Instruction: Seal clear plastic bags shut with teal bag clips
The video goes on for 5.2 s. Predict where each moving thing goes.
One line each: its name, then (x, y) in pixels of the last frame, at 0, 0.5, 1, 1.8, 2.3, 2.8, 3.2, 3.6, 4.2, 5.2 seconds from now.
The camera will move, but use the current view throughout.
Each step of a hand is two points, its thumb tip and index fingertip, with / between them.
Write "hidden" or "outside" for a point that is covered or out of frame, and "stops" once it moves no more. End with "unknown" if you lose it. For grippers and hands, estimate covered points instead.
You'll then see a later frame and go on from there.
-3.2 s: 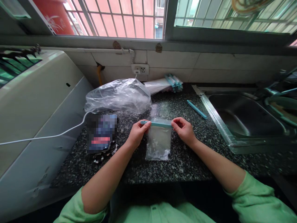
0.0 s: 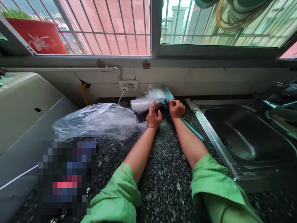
large crumpled clear plastic bag: (97, 122) (97, 122) (93, 127) (152, 138) (149, 156) (90, 121) (61, 103) (56, 103) (55, 108) (55, 108)
small clear plastic bag: hidden hidden hidden (76, 128) (76, 128) (81, 121) (89, 107) (127, 139) (143, 157) (131, 181)
left hand: (159, 111)/(155, 101) (153, 124)/(152, 118) (101, 154)/(98, 150) (121, 151)/(108, 142) (150, 162)/(138, 136) unknown
right hand: (169, 101)/(171, 103) (160, 108)/(160, 109) (124, 111)/(125, 114) (189, 139)/(190, 137) (160, 146)/(160, 142) (96, 115)/(93, 111) (105, 98)/(104, 99) (151, 125)/(152, 125) (166, 154)/(164, 154) (171, 171)/(166, 168)

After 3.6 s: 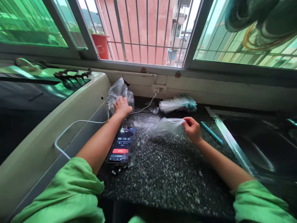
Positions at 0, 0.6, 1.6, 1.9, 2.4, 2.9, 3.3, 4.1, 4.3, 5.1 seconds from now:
small clear plastic bag: (167, 128) (178, 143) (172, 155) (174, 163) (201, 178) (198, 172) (196, 176) (189, 158) (196, 170) (189, 152)
left hand: (130, 109)/(128, 101) (164, 142)/(164, 137) (160, 169)/(164, 170) (171, 190)/(174, 190) (179, 162)/(177, 148) (187, 157)/(185, 149) (189, 161)/(184, 160) (186, 153)/(180, 151) (189, 160)/(184, 159) (183, 150)/(178, 137)
right hand: (182, 122)/(182, 122) (192, 147)/(189, 147) (197, 158)/(193, 155) (186, 166)/(182, 162) (200, 152)/(198, 152) (202, 151)/(201, 150) (193, 152)/(192, 147) (199, 144)/(194, 135) (197, 152)/(189, 148) (192, 148)/(191, 136)

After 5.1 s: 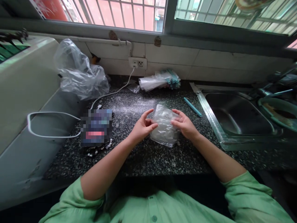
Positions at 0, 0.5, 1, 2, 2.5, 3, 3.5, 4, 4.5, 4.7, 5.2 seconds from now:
small clear plastic bag: (164, 126) (163, 131) (163, 133) (161, 143) (157, 125) (152, 127) (153, 129) (151, 129) (151, 130) (150, 133) (149, 133)
teal bag clip: (193, 107) (193, 107) (193, 107) (193, 107) (193, 107) (193, 106) (189, 106) (177, 110) (161, 115) (156, 118) (154, 120)
left hand: (159, 124)/(156, 114) (159, 128)/(164, 120) (157, 123)/(155, 124) (162, 126)/(157, 128) (158, 122)/(157, 121) (153, 120)/(153, 118) (155, 122)/(154, 120) (154, 121)/(153, 121) (152, 123)/(153, 122) (152, 124)/(152, 123) (155, 119)/(153, 122)
right hand: (169, 122)/(170, 111) (163, 133)/(163, 123) (166, 131)/(166, 129) (166, 128)/(167, 130) (160, 135)/(163, 137) (194, 111)/(198, 111) (193, 111)/(194, 111) (183, 114)/(184, 115) (169, 121)/(171, 121) (166, 124)/(168, 123) (165, 126)/(166, 125)

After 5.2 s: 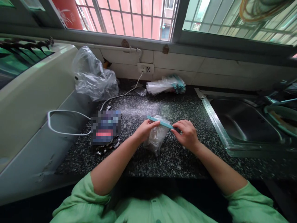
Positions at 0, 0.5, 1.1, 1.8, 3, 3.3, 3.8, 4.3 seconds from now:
teal bag clip: (161, 123) (165, 121) (165, 122) (166, 122) (166, 123) (168, 122) (183, 121) (184, 120)
left hand: (162, 122)/(160, 124) (161, 125)/(158, 123) (155, 112)/(156, 121) (157, 117)/(158, 122) (156, 116)/(156, 124) (155, 116)/(155, 124) (151, 113)/(151, 121) (145, 111)/(147, 118)
right hand: (171, 129)/(172, 127) (173, 128)/(172, 126) (174, 128)/(172, 127) (176, 128)/(172, 125) (177, 128)/(173, 124) (179, 127)/(176, 123) (190, 123)/(188, 120) (192, 120)/(191, 118)

